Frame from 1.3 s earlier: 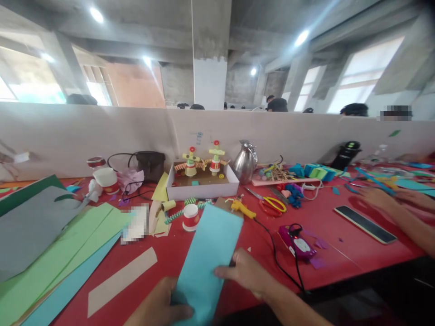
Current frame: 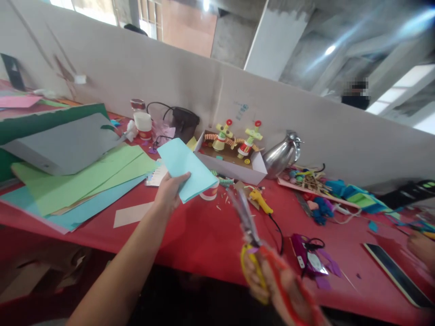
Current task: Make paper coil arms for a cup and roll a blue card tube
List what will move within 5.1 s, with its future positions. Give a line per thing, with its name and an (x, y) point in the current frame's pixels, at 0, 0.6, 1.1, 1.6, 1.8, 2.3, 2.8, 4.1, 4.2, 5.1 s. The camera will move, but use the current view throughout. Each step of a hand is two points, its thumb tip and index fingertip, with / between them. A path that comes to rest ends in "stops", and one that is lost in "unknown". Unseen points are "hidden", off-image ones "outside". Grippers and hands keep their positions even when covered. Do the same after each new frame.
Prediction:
light blue card sheet: (187, 168) (180, 177) (184, 181) (177, 180) (175, 180) (181, 184) (185, 192) (182, 207) (182, 209) (152, 259)
red and yellow scissors: (257, 249) (230, 254) (226, 253) (228, 261) (229, 264) (229, 261) (229, 258) (226, 253) (227, 254) (251, 248)
left hand: (193, 174)/(185, 167) (186, 182)/(179, 176) (186, 190)/(180, 179) (181, 194)/(173, 178) (180, 195)/(173, 177) (185, 203)/(179, 185) (188, 212)/(182, 189) (180, 199)/(182, 202) (180, 200)/(181, 203) (162, 199)/(159, 192)
right hand: (251, 249)/(241, 236) (261, 256)/(227, 272) (255, 247)/(217, 251) (264, 256)/(220, 264) (266, 260)/(222, 273) (267, 257)/(218, 260) (267, 255)/(227, 277) (257, 250)/(215, 265) (258, 252)/(216, 266) (264, 247)/(237, 256)

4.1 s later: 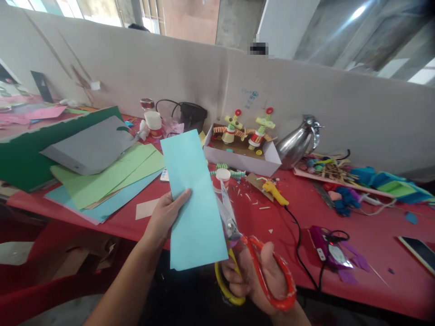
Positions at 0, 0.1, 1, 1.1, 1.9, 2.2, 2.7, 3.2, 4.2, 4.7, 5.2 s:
light blue card sheet: (194, 199) (194, 201) (170, 246) (198, 251) (175, 205) (175, 204) (186, 209) (186, 210) (192, 218) (195, 224) (196, 230)
red and yellow scissors: (239, 243) (241, 243) (264, 238) (256, 232) (237, 263) (248, 284) (242, 267) (246, 272) (237, 262) (237, 259) (237, 258)
left hand: (192, 192)/(194, 195) (192, 193)/(194, 196) (175, 192)/(172, 185) (180, 196)/(180, 196) (179, 214)/(175, 206) (178, 207)/(174, 199) (189, 214)/(183, 203) (189, 216)/(181, 204) (194, 228)/(186, 215) (196, 231)/(190, 218) (198, 238)/(191, 227)
right hand: (271, 240)/(229, 254) (272, 242)/(230, 254) (278, 238)/(251, 246) (258, 231)/(233, 224) (245, 273)/(228, 252) (273, 295)/(231, 277) (260, 256)/(234, 281) (263, 256)/(232, 279) (253, 243)/(231, 283) (252, 239)/(238, 293) (246, 238)/(232, 289)

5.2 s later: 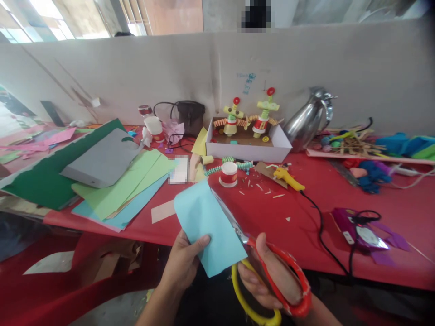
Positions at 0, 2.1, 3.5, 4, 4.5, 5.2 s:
light blue card sheet: (209, 227) (212, 209) (248, 235) (250, 228) (256, 216) (254, 221)
red and yellow scissors: (253, 252) (322, 177) stops
right hand: (261, 230)/(253, 281) (257, 207)/(248, 207) (258, 231)/(257, 219) (283, 268)/(260, 253) (273, 247)/(278, 225) (280, 255)/(265, 239)

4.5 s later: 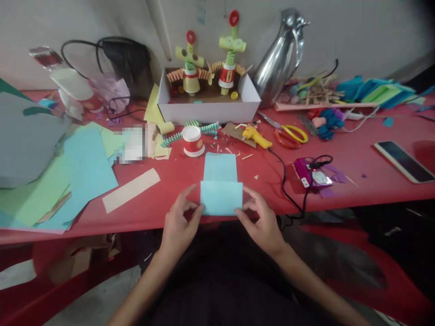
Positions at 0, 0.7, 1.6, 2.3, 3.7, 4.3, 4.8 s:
light blue card sheet: (221, 184) (219, 189) (221, 189) (222, 188) (218, 211) (223, 188) (223, 188)
left hand: (201, 207)/(196, 188) (193, 210)/(213, 204) (195, 213)/(207, 212) (195, 210)/(207, 202) (202, 212)/(206, 199) (139, 148)/(144, 144) (138, 138)/(141, 141)
right hand: (238, 210)/(243, 188) (246, 214)/(230, 204) (243, 210)/(239, 211) (246, 208)/(238, 204) (234, 218)/(226, 223) (246, 204)/(227, 198) (246, 204)/(227, 199)

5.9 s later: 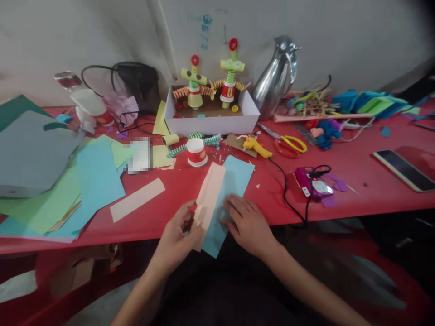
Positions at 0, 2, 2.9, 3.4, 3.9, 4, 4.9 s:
light blue card sheet: (228, 201) (208, 199) stops
yellow hot glue gun: (256, 146) (288, 132) (220, 208) (220, 209) (211, 213) (208, 212) (213, 202)
notched peach paper strip: (207, 204) (204, 189) (191, 185) (185, 187) stops
left hand: (204, 221)/(200, 203) (183, 196)/(186, 192) (173, 203)/(176, 191) (190, 210)/(186, 207) (112, 227)/(122, 211) (156, 235)/(168, 223) (172, 235)/(179, 223)
right hand: (224, 220)/(222, 203) (273, 146)/(276, 139) (219, 214)/(220, 223) (221, 213)/(220, 223) (210, 219)/(214, 227) (206, 217)/(213, 227) (212, 208)/(219, 214)

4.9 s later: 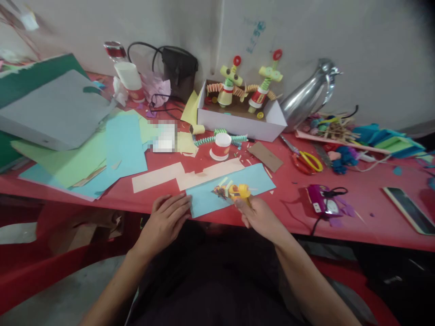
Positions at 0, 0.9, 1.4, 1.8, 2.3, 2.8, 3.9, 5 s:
yellow hot glue gun: (237, 192) (293, 170) (227, 200) (232, 195) (268, 183) (246, 192) (263, 184) (295, 172)
right hand: (234, 197)/(234, 206) (288, 174)/(291, 192) (224, 207)/(231, 223) (228, 201)/(233, 215) (266, 188)/(272, 203) (246, 198)/(245, 211) (260, 189)/(264, 202) (288, 176)/(293, 193)

